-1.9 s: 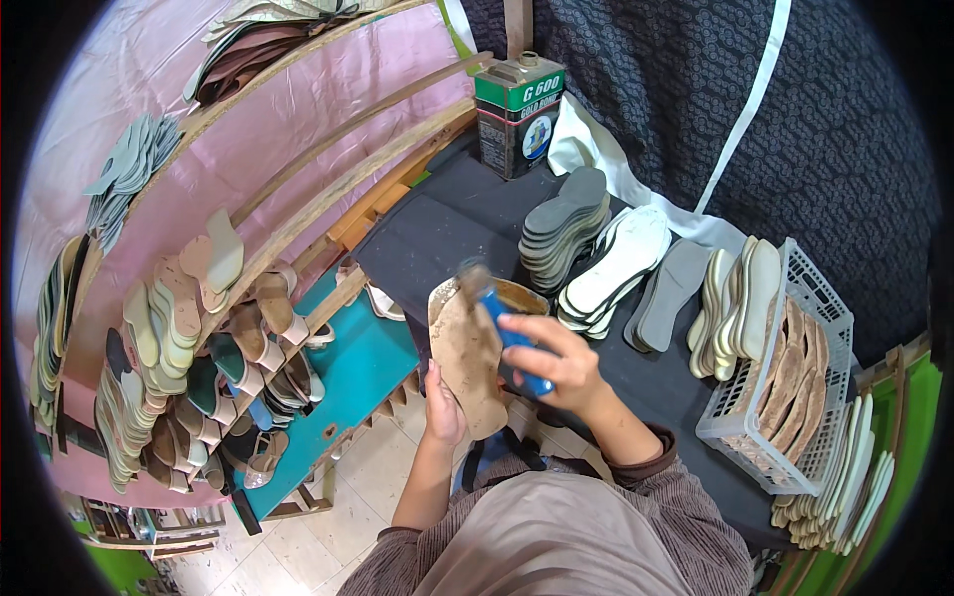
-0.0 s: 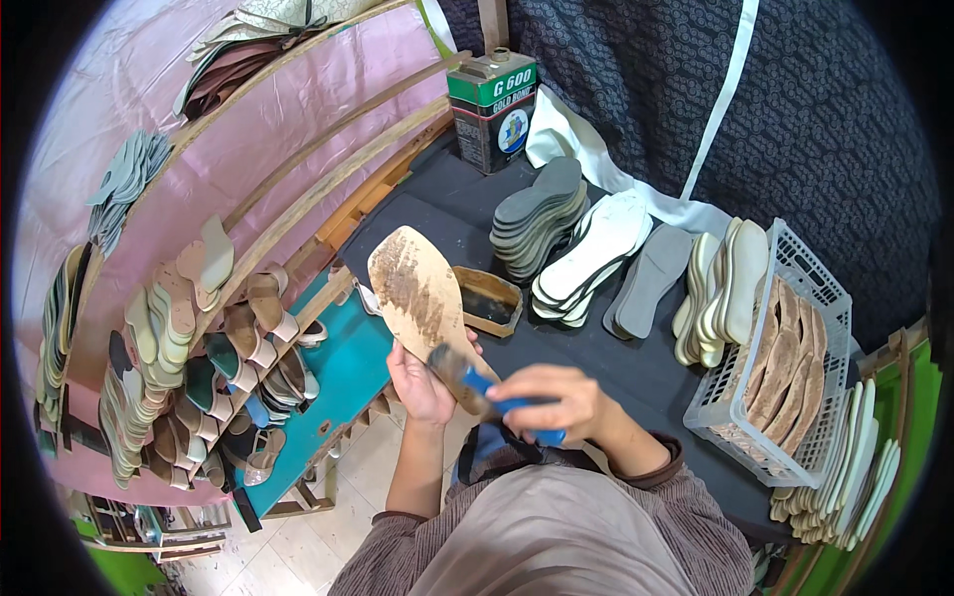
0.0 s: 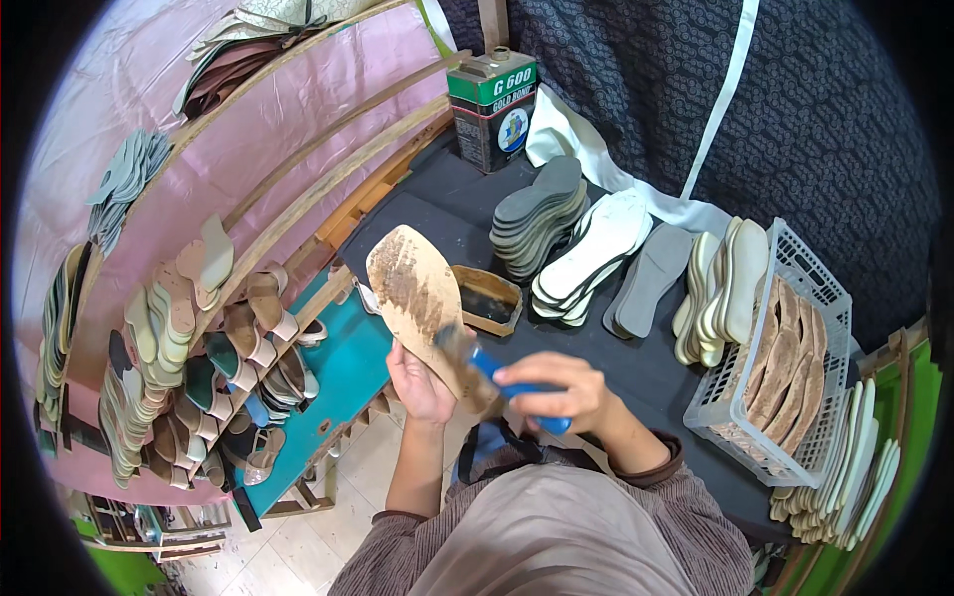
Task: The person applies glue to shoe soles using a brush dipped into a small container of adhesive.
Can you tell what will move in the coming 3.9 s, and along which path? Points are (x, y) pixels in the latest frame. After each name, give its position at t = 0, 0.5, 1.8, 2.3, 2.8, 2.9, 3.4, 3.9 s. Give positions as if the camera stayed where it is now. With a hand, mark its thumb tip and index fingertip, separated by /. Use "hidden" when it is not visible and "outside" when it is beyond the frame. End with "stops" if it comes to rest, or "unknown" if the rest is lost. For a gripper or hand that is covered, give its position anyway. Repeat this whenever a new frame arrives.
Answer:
blue-handled glue brush: (498, 377) (496, 404) (523, 379) (524, 397) (527, 396) (529, 386) (501, 307) (512, 323)
tan shoe sole: (426, 316) (422, 309) (395, 311) (397, 313) (396, 309) (390, 310) (390, 321) (423, 294)
left hand: (389, 340)/(420, 305) (387, 335)/(420, 298) (359, 338)/(387, 292) (357, 336)/(383, 293) (358, 332)/(383, 289) (355, 333)/(377, 290) (352, 334)/(375, 295) (378, 303)/(424, 275)
right hand: (522, 411)/(515, 402) (528, 429)/(517, 419) (554, 418)/(540, 406) (559, 415)/(539, 408) (556, 409)/(537, 399) (559, 404)/(544, 391) (531, 333)/(516, 317) (516, 362)/(518, 322)

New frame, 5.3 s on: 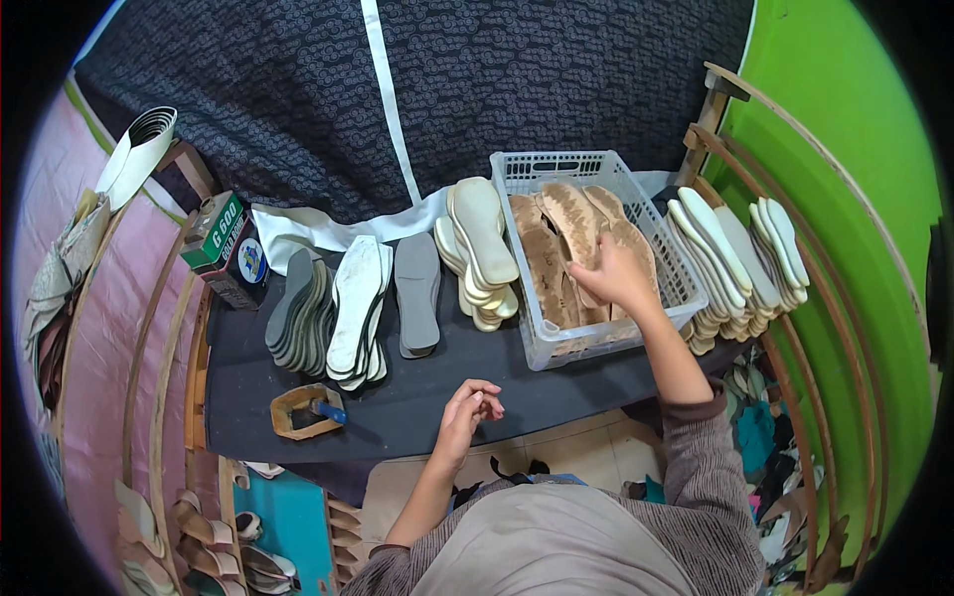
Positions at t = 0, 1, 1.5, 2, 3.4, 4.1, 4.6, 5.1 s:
blue-handled glue brush: (324, 410) (324, 410) (324, 410) (324, 410) (324, 410) (327, 413) (317, 411) (252, 386)
tan shoe sole: (577, 235) (533, 222) (528, 226) (528, 226) hidden hidden hidden hidden
tan shoe sole with gray backing: (417, 292) (417, 292) (417, 292) (417, 292) (361, 300) (230, 426) (249, 418) (271, 409)
left hand: (478, 395)/(493, 392) (480, 415)/(495, 405) (462, 419)/(474, 409) (343, 426)/(354, 419) (267, 407)/(279, 390) (230, 426)/(238, 403) unknown
right hand: (571, 265)/(601, 232) (515, 231)/(529, 226) (556, 243)/(550, 232) (460, 390)/(453, 388) (417, 327)/(389, 339) (349, 433)/(335, 411) (333, 432)/(325, 415) (273, 426)/(255, 411)

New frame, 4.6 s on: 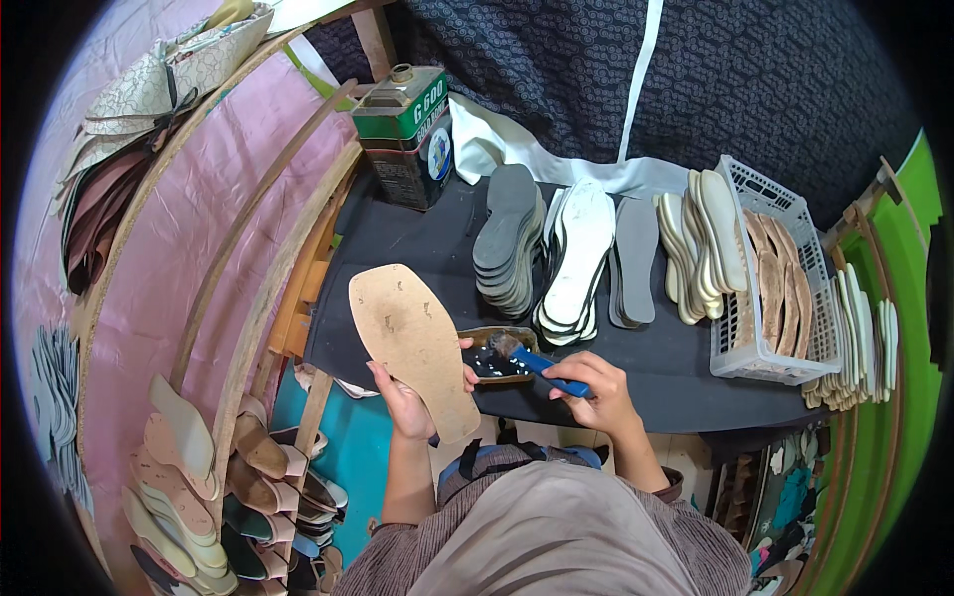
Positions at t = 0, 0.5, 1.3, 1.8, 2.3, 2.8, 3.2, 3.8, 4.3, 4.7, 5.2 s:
blue-handled glue brush: (537, 365) (512, 328) (501, 378) (531, 335) (509, 384) (523, 383) (518, 396) (512, 415) (526, 406) (523, 429) (516, 440)
tan shoe sole with gray backing: (427, 351) (472, 348) (484, 347) (475, 352) (467, 345) (460, 344) (449, 336) (434, 322) (423, 320) (419, 314) (405, 315)
right hand: (547, 392)/(549, 372) (521, 386)/(523, 367) (518, 417)/(519, 403) (534, 389)/(540, 370) (530, 421)/(534, 403) (539, 426)/(538, 411) (535, 437)/(536, 420) (539, 446)/(538, 433) (541, 453)/(541, 438) (545, 457)/(542, 441) (541, 463)/(536, 453)

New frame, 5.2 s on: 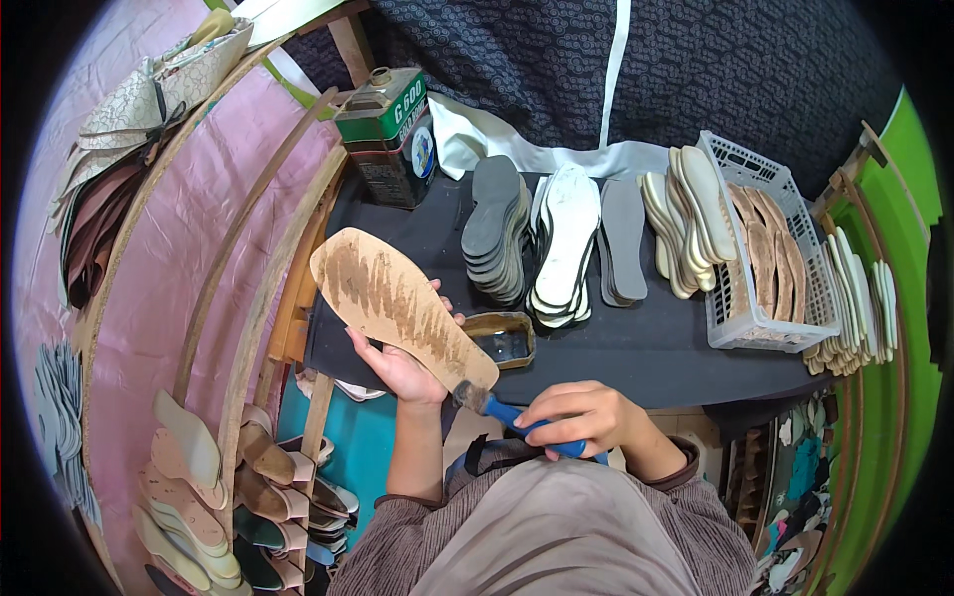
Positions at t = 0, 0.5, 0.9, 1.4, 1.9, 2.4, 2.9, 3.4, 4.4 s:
blue-handled glue brush: (516, 419) (530, 390) (521, 408) (520, 400) (532, 367) (500, 347) (525, 349) stops
tan shoe sole with gray backing: (400, 308) (390, 311) (386, 313) (387, 316) (394, 325) (407, 324) (422, 322) (567, 295) (734, 217)
right hand: (544, 443)/(538, 432) (552, 428)/(544, 416) (550, 423)/(538, 413) (542, 423)/(535, 410) (554, 400)/(549, 386) (529, 369)/(511, 354) (541, 411)/(547, 339) (645, 395)/(680, 307) (730, 222)/(742, 221)

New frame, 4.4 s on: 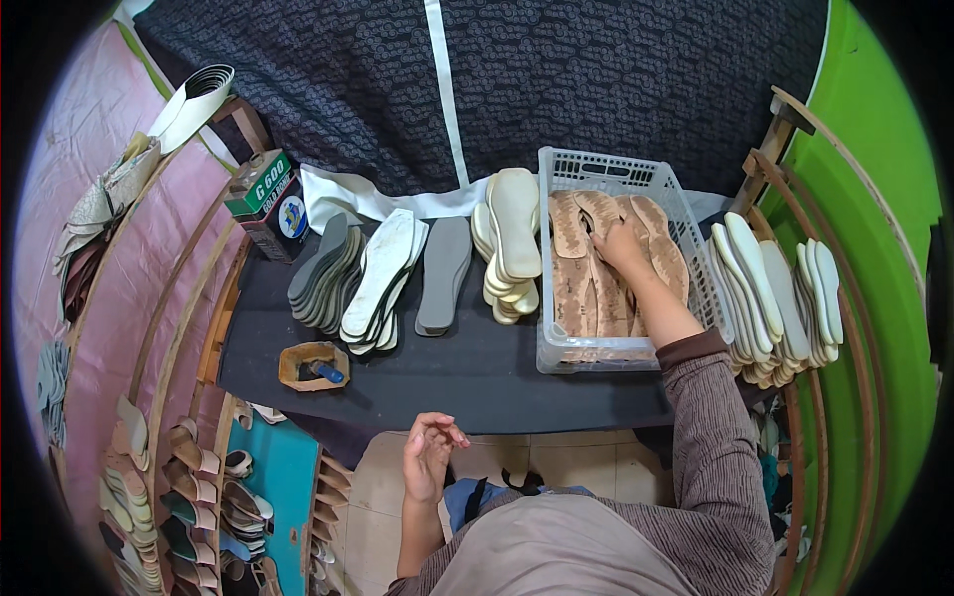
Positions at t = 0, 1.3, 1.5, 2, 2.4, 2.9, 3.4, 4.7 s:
blue-handled glue brush: (322, 371) (322, 371) (322, 371) (322, 371) (322, 371) (320, 363) (322, 369) (285, 363)
tan shoe sole with gray backing and black marks: (444, 273) (444, 273) (445, 271) (427, 231) (252, 367) (232, 377) (234, 382) (283, 364)
left hand: (419, 433)/(449, 421) (352, 412)/(381, 403) (331, 393)/(359, 385) (286, 381)/(308, 363) (246, 375)/(262, 347) (231, 382)/(237, 364) (226, 391)/(248, 370) (269, 378)/(297, 354)
right hand: (594, 236)/(613, 233) (440, 329)/(441, 303) (436, 321)/(447, 298) (458, 300)/(461, 282) (312, 391)/(306, 367) (337, 394)/(324, 371) (330, 381)/(321, 366) (302, 397)/(287, 381)

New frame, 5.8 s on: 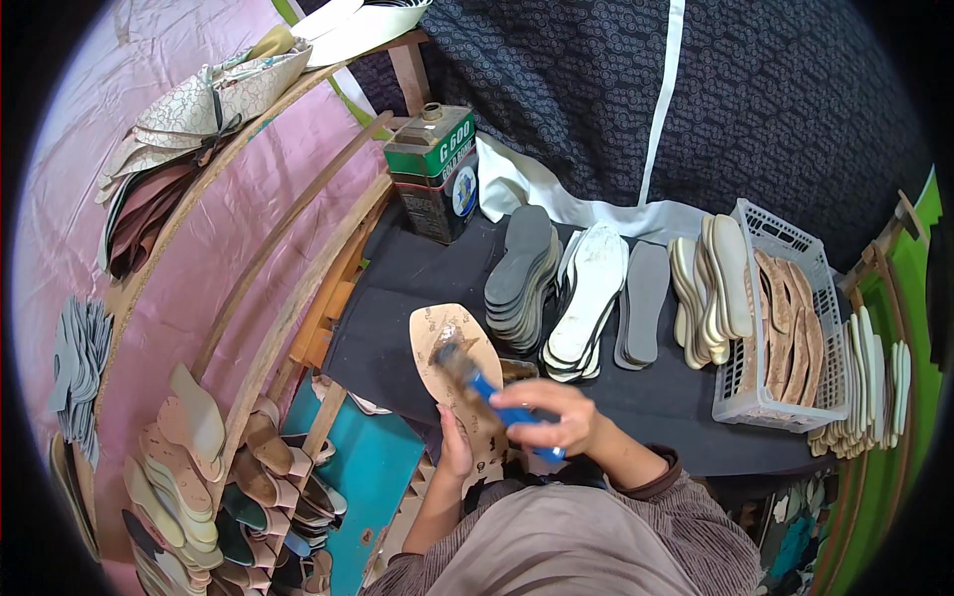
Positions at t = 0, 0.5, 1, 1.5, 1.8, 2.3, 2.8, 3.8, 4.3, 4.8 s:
blue-handled glue brush: (496, 399) (512, 384) (494, 426) (514, 404) (515, 418) (502, 456) (526, 436) (537, 443) (527, 442) (526, 454)
tan shoe sole with gray backing and black marks: (464, 384) (457, 387) (451, 386) (447, 387) (444, 387) (430, 388) (431, 393) (426, 383) (407, 388) (401, 389)
left hand: (431, 404)/(488, 389) (428, 405)/(466, 375) (421, 402)/(459, 375) (413, 407)/(456, 379) (412, 405)/(467, 381) (403, 410)/(461, 389) (392, 418)/(436, 384) (398, 405)/(449, 375) (379, 408)/(428, 375) (373, 410)/(420, 376)
right hand: (516, 431)/(513, 424) (518, 432)/(516, 423) (519, 457)/(515, 445) (527, 450)/(525, 439) (532, 460)/(526, 448) (527, 482)/(522, 475) (544, 472)/(539, 463) (556, 472)/(547, 464) (544, 467)/(537, 455) (549, 468)/(535, 461)

